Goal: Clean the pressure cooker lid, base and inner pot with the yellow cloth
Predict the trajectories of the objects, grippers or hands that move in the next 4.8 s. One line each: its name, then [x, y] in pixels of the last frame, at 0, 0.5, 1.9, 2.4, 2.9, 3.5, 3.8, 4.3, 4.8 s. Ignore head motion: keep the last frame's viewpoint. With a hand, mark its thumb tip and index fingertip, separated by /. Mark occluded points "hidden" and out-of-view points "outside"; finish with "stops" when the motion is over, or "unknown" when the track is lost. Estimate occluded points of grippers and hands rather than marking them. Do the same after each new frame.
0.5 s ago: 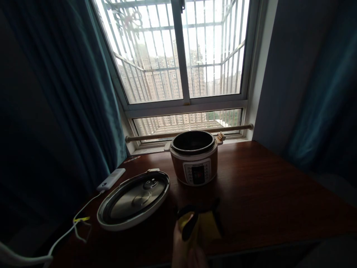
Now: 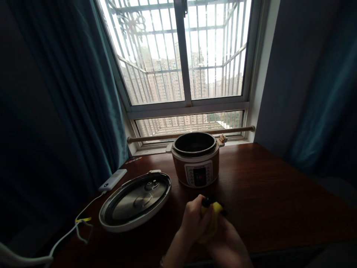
yellow cloth with black trim: [211, 219] [228, 146] [216, 146] [215, 135] [227, 116] [264, 227] [252, 221] [245, 214] [244, 213]
inner pot, black inside and copper outside: [195, 144] [195, 144] [194, 141] [193, 136] [196, 122] [217, 227] [211, 225] [208, 219] [207, 218]
left hand: [210, 208]/[209, 204] [175, 151]/[175, 157] [178, 143]/[177, 143] [175, 134]/[175, 138] [169, 117]/[168, 124] [182, 238]/[176, 257] [183, 237]/[177, 256] [184, 233]/[176, 252] [183, 232]/[176, 250]
right hand: [217, 209]/[202, 212] [213, 137]/[217, 138] [212, 140]/[216, 140] [211, 129]/[214, 130] [225, 107]/[227, 104] [255, 213]/[259, 199] [245, 212]/[249, 199] [240, 207]/[244, 195] [238, 206]/[242, 195]

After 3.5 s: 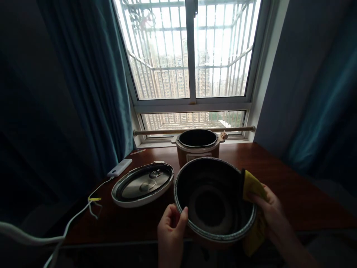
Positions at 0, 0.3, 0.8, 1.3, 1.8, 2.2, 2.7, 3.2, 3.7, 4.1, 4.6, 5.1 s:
yellow cloth with black trim: [254, 205] [244, 202] [239, 198] [238, 198] [246, 168] [206, 145] [205, 144] [211, 139] [270, 183] [246, 194] [244, 180] [253, 187]
inner pot, black inside and copper outside: [215, 201] [210, 202] [207, 198] [206, 198] [205, 197] [205, 198] [206, 197] [206, 196] [206, 196] [206, 195] [210, 191] [208, 187]
left hand: [185, 208]/[180, 222] [186, 210]/[180, 224] [186, 207]/[179, 222] [185, 207]/[179, 221] [185, 208]/[179, 221] [183, 208]/[179, 221] [184, 207]/[180, 220] [185, 207]/[180, 221] [181, 205]/[180, 219] [180, 205]/[175, 194] [189, 201]/[184, 189] [186, 207]/[185, 192]
right hand: [247, 193]/[252, 184] [239, 195]/[244, 186] [235, 192]/[239, 184] [233, 191]/[238, 184] [244, 164]/[246, 164] [200, 157]/[198, 145] [200, 153]/[199, 142] [206, 145]/[205, 139] [280, 173]/[270, 172] [242, 195]/[238, 194] [240, 181]/[240, 181] [261, 185]/[252, 185]

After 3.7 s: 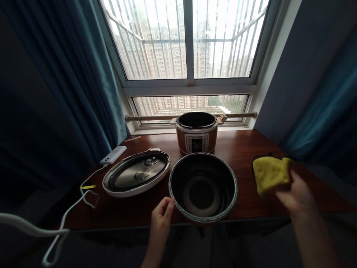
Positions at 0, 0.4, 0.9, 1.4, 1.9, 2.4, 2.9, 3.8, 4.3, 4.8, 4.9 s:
yellow cloth with black trim: [271, 173] [246, 185] [244, 171] [253, 178] [229, 187] [228, 190] [230, 183] [216, 161] [202, 159] [222, 167] [224, 168]
inner pot, black inside and copper outside: [203, 188] [203, 187] [207, 183] [206, 179] stops
left hand: [175, 198]/[175, 210] [175, 196]/[170, 184] [185, 192]/[179, 179] [181, 199]/[179, 184] [196, 212]/[199, 190] [198, 215]/[197, 188] [197, 212]/[201, 196] [197, 213]/[201, 203] [196, 207]/[201, 205] [196, 204]/[201, 201] [197, 204]/[201, 200]
right hand: [284, 164]/[273, 162] [241, 187]/[237, 185] [241, 172]/[239, 171] [263, 177]/[252, 176] [209, 199]/[206, 203] [210, 204]/[211, 211] [223, 195]/[224, 205] [215, 164]/[222, 172] [204, 164]/[206, 165] [221, 170]/[226, 174] [222, 172]/[228, 179]

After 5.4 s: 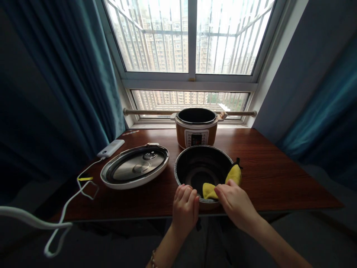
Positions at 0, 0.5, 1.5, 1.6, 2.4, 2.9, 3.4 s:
yellow cloth with black trim: [225, 184] [213, 195] [203, 195] [192, 188] [200, 163] [204, 152] [188, 161]
left hand: [195, 198]/[199, 194] [188, 201]/[188, 186] [224, 207]/[219, 196] [208, 208]/[206, 200] unknown
right hand: [215, 188]/[219, 201] [199, 195]/[201, 181] [232, 173]/[230, 176] [232, 172]/[229, 175] stops

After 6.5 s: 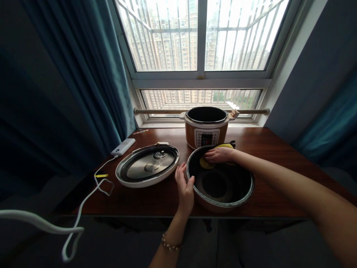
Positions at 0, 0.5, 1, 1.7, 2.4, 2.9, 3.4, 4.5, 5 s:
yellow cloth with black trim: [215, 156] [218, 173] [223, 196] [226, 195] [223, 170] [222, 159] [206, 173] [212, 185] [224, 188]
left hand: [191, 176]/[188, 166] [191, 176]/[187, 166] [190, 176]/[187, 166] [238, 188]/[228, 196] unknown

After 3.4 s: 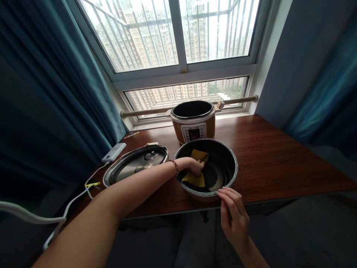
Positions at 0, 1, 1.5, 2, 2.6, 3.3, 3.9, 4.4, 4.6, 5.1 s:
yellow cloth with black trim: [196, 168] [199, 180] [213, 180] [213, 161] [213, 141] [242, 186] [242, 186] [243, 185] [250, 176] [250, 170]
inner pot, black inside and copper outside: [206, 169] [206, 169] [206, 169] [206, 169] [206, 169] [206, 169] [203, 170] [207, 171] [216, 165] [220, 163]
left hand: [204, 175]/[205, 170] [192, 200]/[192, 183] [201, 202]/[201, 185] [200, 201]/[201, 186] [200, 200]/[201, 185] [212, 198]/[210, 183] [231, 181]/[228, 188] [213, 181]/[210, 188] [209, 178]/[207, 181] [204, 179]/[205, 184]
right hand: [224, 203]/[217, 194] [188, 171]/[191, 166] [204, 150]/[205, 148] unknown

